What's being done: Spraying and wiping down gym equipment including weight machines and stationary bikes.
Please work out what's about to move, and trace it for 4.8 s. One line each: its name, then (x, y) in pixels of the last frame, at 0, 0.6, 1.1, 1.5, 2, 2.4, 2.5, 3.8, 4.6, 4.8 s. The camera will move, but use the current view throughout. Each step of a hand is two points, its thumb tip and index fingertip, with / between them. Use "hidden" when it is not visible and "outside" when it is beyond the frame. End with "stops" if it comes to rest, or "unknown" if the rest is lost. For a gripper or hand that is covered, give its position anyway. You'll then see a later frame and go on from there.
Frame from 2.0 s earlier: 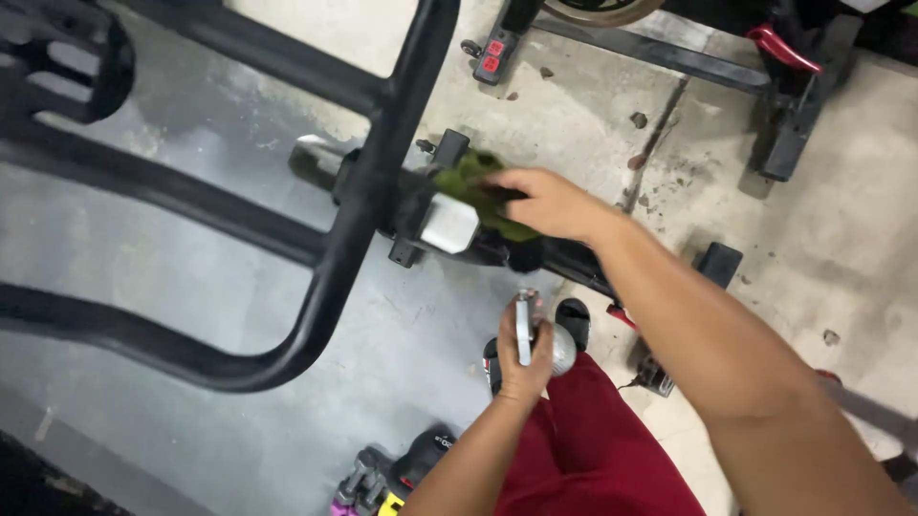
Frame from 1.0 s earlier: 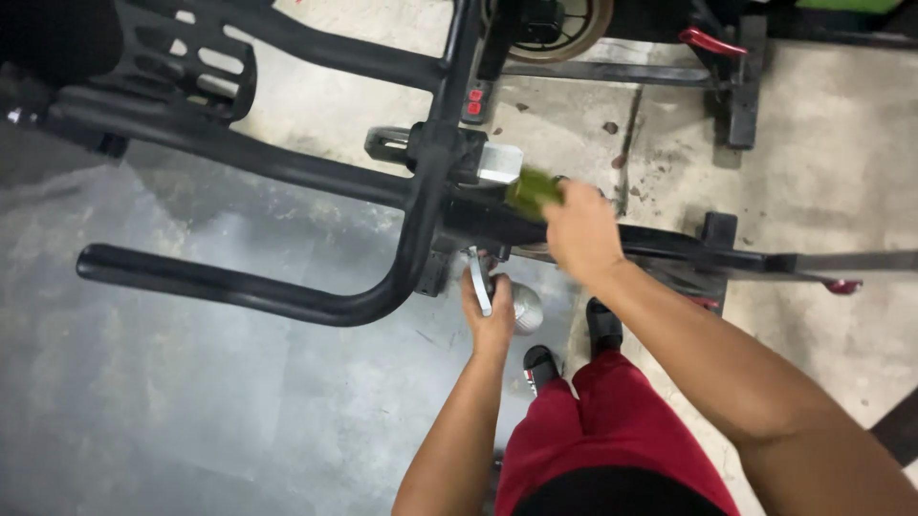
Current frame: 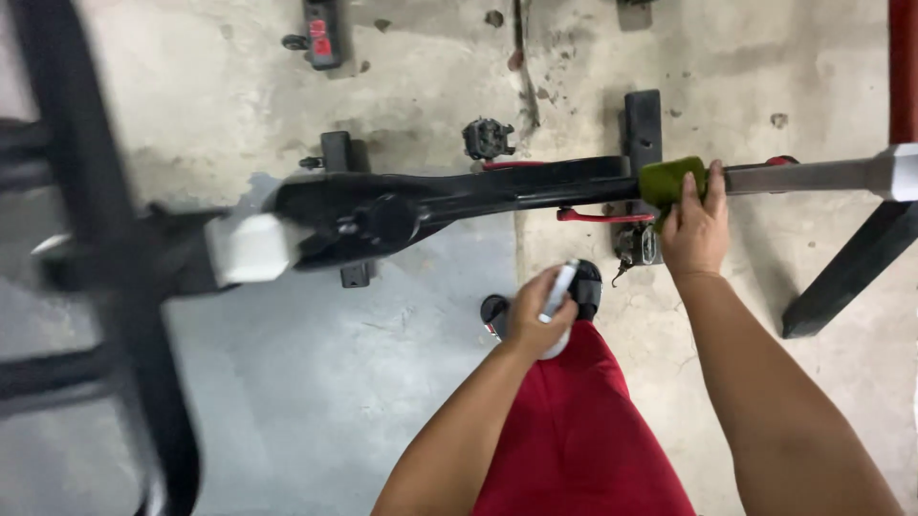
olive green cleaning cloth: (671, 183) (566, 196) (541, 194) (482, 214) (620, 172) (503, 158) (483, 165) (507, 172) (624, 170) (649, 159)
spray bottle with grey trigger: (555, 310) (539, 273) (518, 282) (493, 293) (536, 291) (534, 262) (532, 258) (522, 222) (552, 224) (543, 244)
left hand: (568, 299)/(560, 269) (550, 261)/(540, 237) (527, 265)/(516, 240) (500, 276)/(490, 253) (545, 276)/(541, 250) (536, 240)/(523, 220) (535, 236)/(521, 217) (519, 205)/(502, 191) (557, 207)/(544, 189) (550, 227)/(539, 207)
right hand: (670, 211)/(685, 175) (584, 231)/(570, 192) (537, 229)/(543, 189) (501, 220)/(495, 188) (632, 195)/(637, 173) (533, 172)/(510, 159) (515, 177)/(493, 169) (538, 180)/(520, 178) (629, 181)/(635, 176) (611, 175)/(616, 168)

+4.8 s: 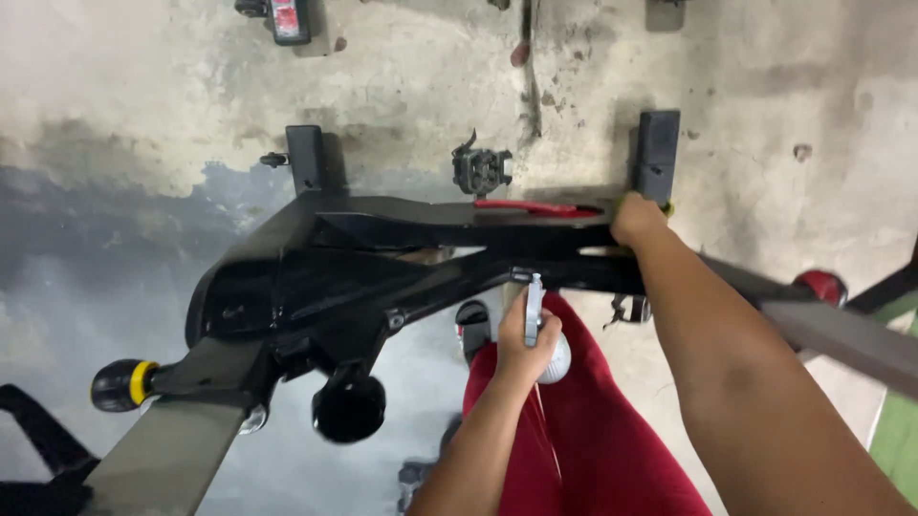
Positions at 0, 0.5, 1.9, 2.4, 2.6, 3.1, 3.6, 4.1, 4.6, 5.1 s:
olive green cleaning cloth: (666, 209) (480, 260) (727, 288) (736, 279) (667, 256) (843, 356) outside outside (864, 324) (740, 279)
spray bottle with grey trigger: (542, 334) (481, 383) (604, 345) (693, 372) (690, 373) (706, 408) (781, 499) outside (749, 492) (714, 430)
left hand: (552, 316)/(541, 287) (491, 364)/(485, 338) (616, 353)/(627, 326) (708, 379)/(724, 352) (705, 374)/(721, 355) (720, 410)/(745, 385) (810, 511)/(841, 471) outside/(887, 475) (787, 504)/(782, 444) (744, 452)/(743, 398)
right hand: (621, 221)/(627, 212) (507, 293)/(490, 269) (696, 288)/(737, 287) (706, 283)/(739, 274) (659, 263)/(676, 243) (854, 375)/(878, 335) outside outside (818, 379)/(817, 339) (723, 336)/(719, 306)

